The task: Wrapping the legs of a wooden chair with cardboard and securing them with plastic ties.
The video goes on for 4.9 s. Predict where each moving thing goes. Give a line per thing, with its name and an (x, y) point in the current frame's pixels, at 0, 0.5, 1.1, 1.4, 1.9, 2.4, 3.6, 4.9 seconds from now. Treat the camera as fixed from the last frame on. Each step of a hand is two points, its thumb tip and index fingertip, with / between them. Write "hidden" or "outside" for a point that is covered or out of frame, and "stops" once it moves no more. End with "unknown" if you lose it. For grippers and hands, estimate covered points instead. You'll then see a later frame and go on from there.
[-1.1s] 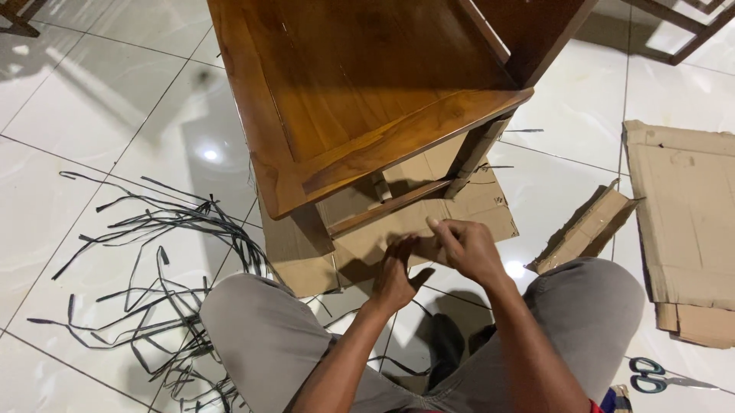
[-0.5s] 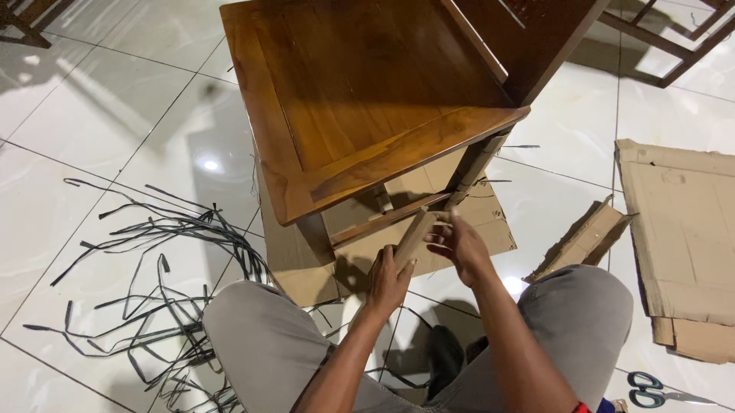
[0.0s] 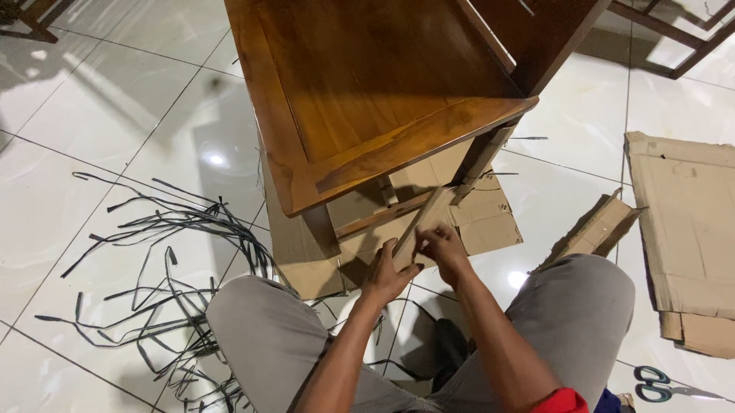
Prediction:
folded cardboard strip: (421, 227) (412, 212) (411, 209) (405, 226) (406, 240) (391, 233) (393, 221) (393, 234)
left hand: (416, 269)/(397, 243) (379, 243)/(377, 212) (412, 254)/(395, 234) (407, 246)/(405, 231) (392, 254)/(391, 241) (375, 243)/(376, 229) (371, 240)/(368, 221) (376, 252)/(368, 240)
right hand: (420, 234)/(426, 235) (433, 209)/(438, 211) (401, 223)/(413, 215) (425, 242)/(426, 237) (433, 239)/(429, 234) (415, 226)/(406, 220) (414, 209)/(414, 208) (415, 229)/(417, 222)

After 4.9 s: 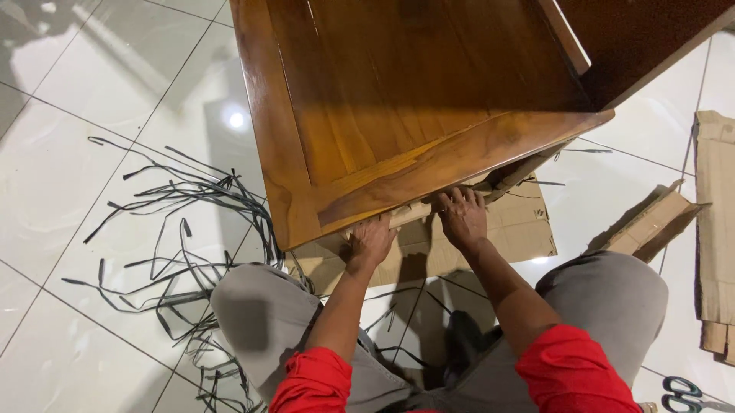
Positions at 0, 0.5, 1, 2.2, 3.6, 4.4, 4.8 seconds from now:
thin black plastic tie: hidden hidden hidden hidden (320, 309) (364, 270) (393, 260)
left hand: (395, 232)/(387, 219) (388, 236)/(389, 222) (391, 270)/(391, 264) (320, 303)/(313, 294) (287, 284)/(281, 283) (369, 280)/(364, 274) (396, 276)/(389, 274)
right hand: (439, 210)/(442, 203) (442, 230)/(442, 199) (416, 298)/(422, 287) (345, 333)/(346, 323) (341, 311)/(343, 306) (366, 257)/(359, 262) (399, 257)/(399, 253)

